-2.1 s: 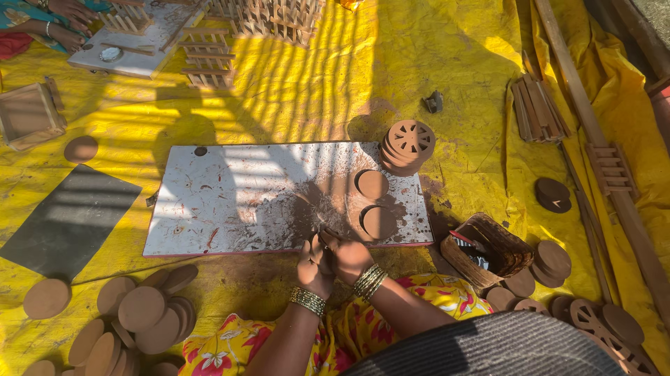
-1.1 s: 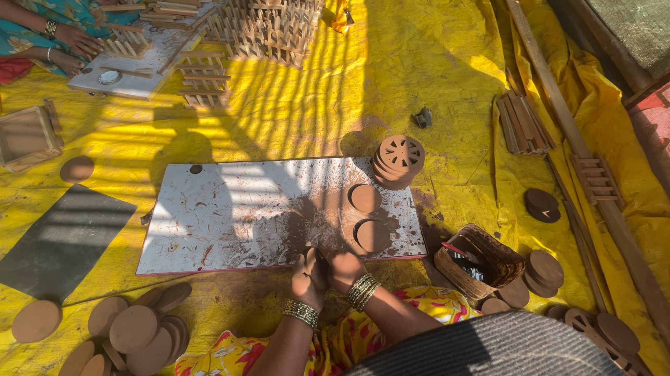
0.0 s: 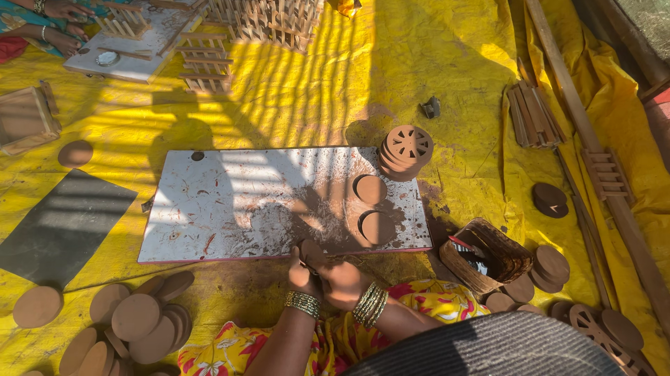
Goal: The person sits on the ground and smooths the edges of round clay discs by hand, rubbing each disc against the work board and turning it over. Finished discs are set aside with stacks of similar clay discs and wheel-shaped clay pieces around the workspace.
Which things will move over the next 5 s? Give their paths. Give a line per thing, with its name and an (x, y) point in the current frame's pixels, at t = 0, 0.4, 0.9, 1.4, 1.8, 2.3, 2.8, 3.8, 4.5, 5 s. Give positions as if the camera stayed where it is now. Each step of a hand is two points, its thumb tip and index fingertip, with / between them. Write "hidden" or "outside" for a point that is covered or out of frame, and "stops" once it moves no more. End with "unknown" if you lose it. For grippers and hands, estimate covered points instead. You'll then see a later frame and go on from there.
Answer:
left hand: (295, 250)/(312, 243) (296, 250)/(309, 241) (294, 254)/(311, 248) (290, 254)/(305, 244) (292, 252)/(308, 246) (290, 256)/(307, 248) (298, 254)/(313, 247) (301, 251)/(317, 246) (294, 256)/(302, 242) (292, 254)/(299, 243)

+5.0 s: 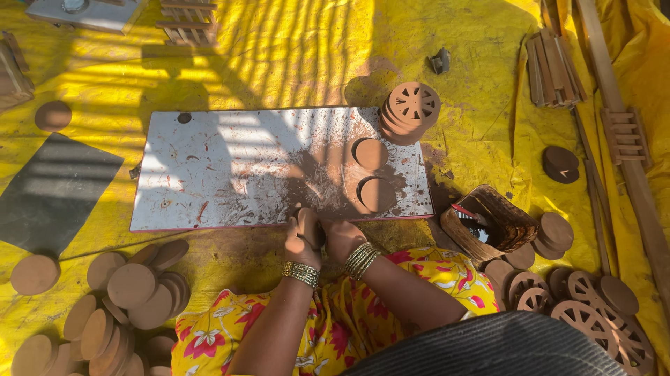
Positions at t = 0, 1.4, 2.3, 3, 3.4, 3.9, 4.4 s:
plain brown clay disc: (308, 225) (311, 228) (313, 226) (319, 230) (329, 224) (312, 221) (317, 216)
small piece of sandpaper: hidden (307, 231) (321, 231) (329, 219) (347, 208) (337, 211) (327, 215)
left hand: (292, 218)/(298, 207) (301, 221)/(316, 213) (295, 216)/(313, 213) (294, 215)/(305, 218) (320, 216)/(324, 213) (302, 212)/(298, 208) (313, 213)/(308, 205)
right hand: (323, 248)/(321, 231) (325, 224)/(317, 213) (331, 233)/(323, 217) (329, 232)/(322, 216) (346, 206)/(349, 198) (332, 228)/(323, 199) (321, 220)/(319, 210)

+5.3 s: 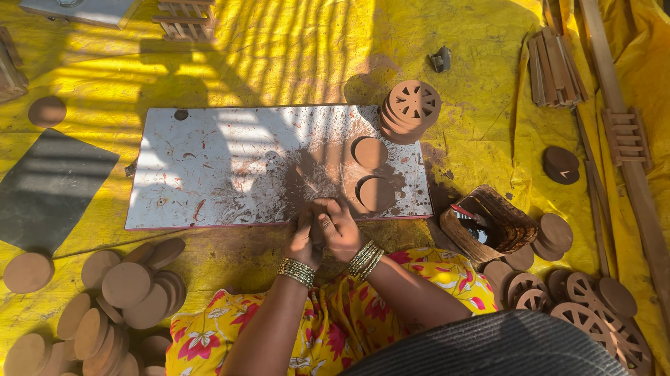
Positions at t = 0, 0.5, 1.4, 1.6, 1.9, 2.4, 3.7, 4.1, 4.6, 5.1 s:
plain brown clay disc: (314, 222) (324, 228) (333, 224) (317, 217) (315, 221) (322, 213) (335, 221) (318, 219) (313, 222) (334, 227)
left hand: (310, 214)/(307, 207) (313, 217)/(322, 207) (327, 218)/(328, 206) (310, 216)/(302, 211) (318, 222)/(308, 213) (310, 215)/(302, 211) (331, 226)/(327, 222) (321, 222)/(317, 216) (312, 218)/(312, 211) (326, 222)/(327, 214)
right hand: (323, 216)/(317, 202) (329, 208)/(323, 196) (340, 202)/(326, 191) (328, 207)/(323, 191) (325, 211)/(316, 199) (329, 199)/(327, 180) (336, 193)/(330, 185) (326, 205)/(327, 188) (317, 215)/(320, 195) (336, 197)/(325, 192)

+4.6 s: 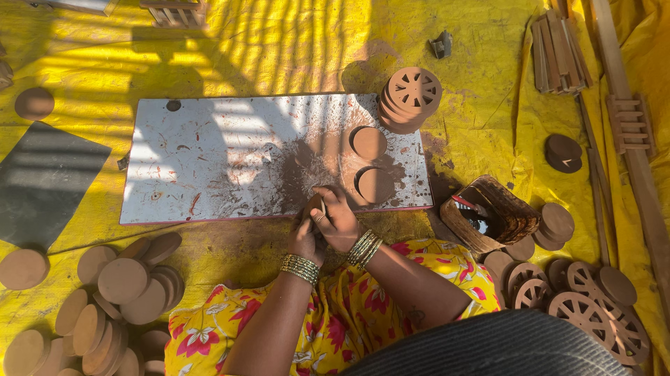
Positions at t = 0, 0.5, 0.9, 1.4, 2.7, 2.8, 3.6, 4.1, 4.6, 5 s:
plain brown clay disc: (312, 213) (333, 218) (321, 213) (314, 224) (326, 219) (317, 215) (311, 220) (334, 228) (320, 222) (306, 215)
small piece of sandpaper: (322, 207) (327, 197) (330, 190) (327, 192) (328, 193) (328, 193) (326, 197) (324, 198) (322, 198) (325, 192)
left hand: (311, 209)/(311, 202) (325, 213)/(326, 205) (315, 210)/(318, 204) (300, 209)/(302, 204) (321, 219)/(318, 203) (314, 214)/(309, 199) (303, 212)/(300, 211) (329, 214)/(334, 209) (314, 210)/(324, 203) (303, 204)/(302, 200)
right hand: (316, 207)/(319, 186) (335, 188)/(324, 183) (326, 195)/(319, 183) (321, 192)/(319, 177) (328, 185)/(319, 178) (322, 193)/(319, 178) (323, 207)/(318, 187) (326, 201)/(316, 199) (322, 204)/(314, 190) (320, 195)/(317, 182)

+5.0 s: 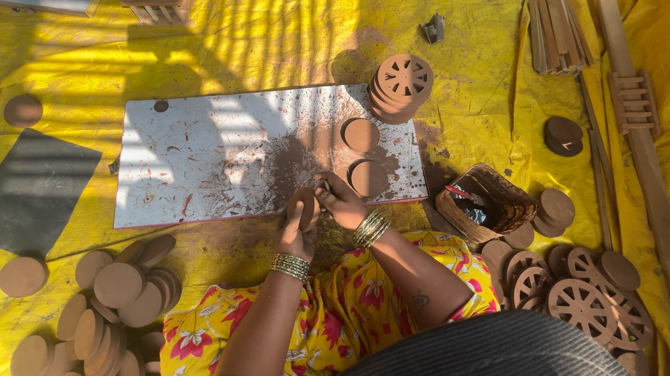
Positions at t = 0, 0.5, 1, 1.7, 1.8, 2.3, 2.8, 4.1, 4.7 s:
plain brown clay disc: (304, 210) (312, 207) (311, 210) (326, 214) (315, 210) (338, 222) (301, 214) (316, 218) (319, 214)
small piece of sandpaper: (321, 186) (324, 187) (326, 187) (330, 180) (329, 182) hidden hidden (318, 206) (328, 193)
left hand: (300, 199)/(300, 194) (315, 203)/(307, 192) (299, 203)/(297, 198) (320, 208)/(320, 200) (310, 203)/(311, 195) (331, 216)/(334, 202) (296, 202)/(306, 194) (297, 213)/(314, 201) (295, 206)/(316, 194)
right hand: (316, 189)/(314, 176) (319, 196)/(318, 181) (315, 191)/(315, 174) (328, 177)/(321, 167) (322, 185)/(321, 168) (326, 203)/(312, 194) (303, 218)/(303, 190) (323, 215)/(315, 207) (322, 209)/(320, 196)

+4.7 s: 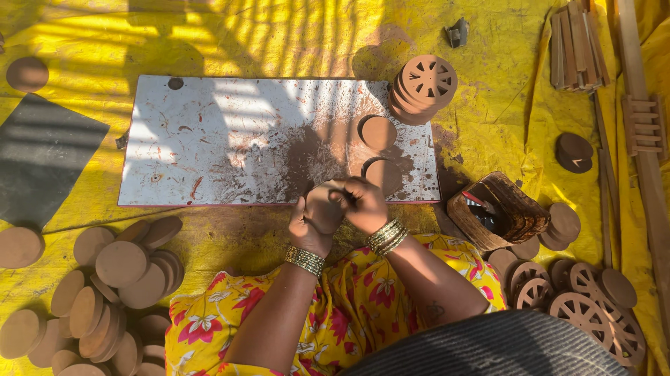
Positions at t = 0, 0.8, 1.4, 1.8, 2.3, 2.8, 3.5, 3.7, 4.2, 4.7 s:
plain brown clay disc: (323, 209) (309, 206) (317, 212) (315, 207) (312, 210) (311, 210) (311, 213) (322, 218) stops
small piece of sandpaper: (335, 189) (310, 215) (328, 203) hidden hidden hidden hidden hidden hidden hidden
left hand: (300, 199)/(321, 189) (291, 194)/(308, 192) (301, 195)/(321, 184) (296, 197)/(314, 187) (297, 201)/(312, 194) (294, 201)/(310, 196) (294, 201)/(312, 198) (310, 205)/(322, 201) (304, 201)/(318, 197) (306, 205)/(322, 203)
right hand: (328, 204)/(327, 191) (328, 215)/(322, 206) (340, 203)/(325, 183) (321, 225)/(308, 197) (321, 227)/(313, 198) (311, 221)/(306, 202) (319, 230)/(313, 213) (329, 226)/(332, 214) (330, 228)/(329, 211) (328, 221)/(329, 201)

